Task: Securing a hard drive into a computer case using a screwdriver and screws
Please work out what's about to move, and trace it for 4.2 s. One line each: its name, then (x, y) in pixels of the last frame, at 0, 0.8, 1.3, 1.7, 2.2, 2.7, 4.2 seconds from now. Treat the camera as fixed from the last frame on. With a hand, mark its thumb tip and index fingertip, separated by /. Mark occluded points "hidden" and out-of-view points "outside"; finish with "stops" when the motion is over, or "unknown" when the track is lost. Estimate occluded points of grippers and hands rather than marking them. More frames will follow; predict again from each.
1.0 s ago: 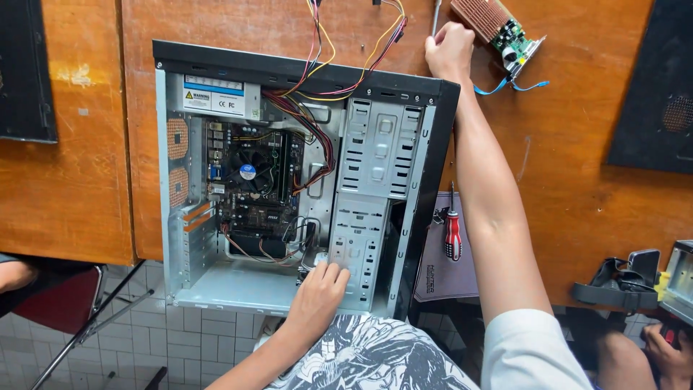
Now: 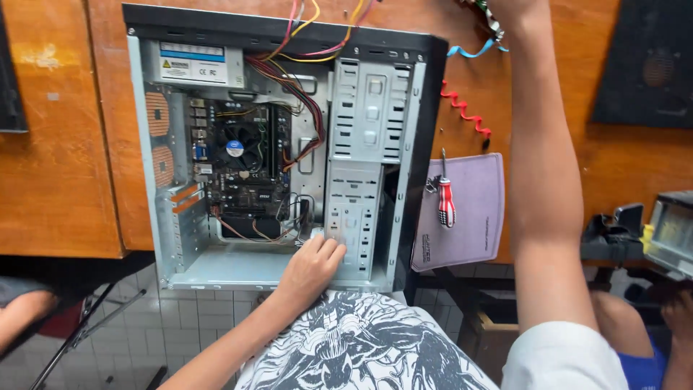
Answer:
black and yellow screwdriver: hidden (404, 272) (400, 280) (373, 297) (371, 300) (362, 311) (354, 311)
hard drive: (314, 237) (328, 246) stops
left hand: (338, 250)/(336, 256) (340, 262)/(336, 230) stops

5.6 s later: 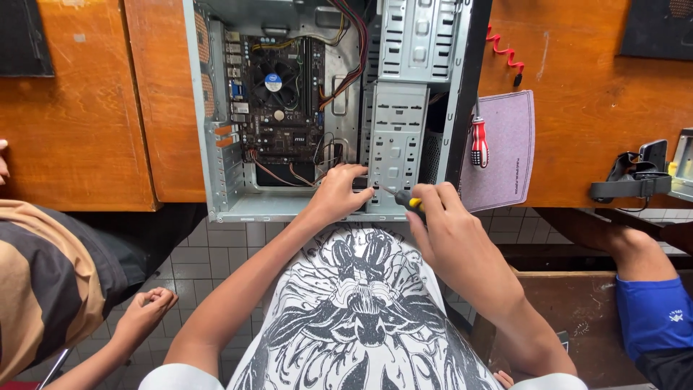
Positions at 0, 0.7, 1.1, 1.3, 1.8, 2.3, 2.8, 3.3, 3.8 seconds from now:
black and yellow screwdriver: (408, 200) (408, 196) (412, 196) (410, 202) (418, 200) (429, 199) (454, 199) (461, 199) (454, 203)
right hand: (406, 217)/(412, 199) (406, 214)/(408, 189) (406, 216)/(408, 190) (409, 218)/(401, 193) (423, 218)/(418, 194) (434, 213)/(434, 193) (452, 214)/(460, 187) (456, 209)/(473, 186) (444, 215)/(464, 200)

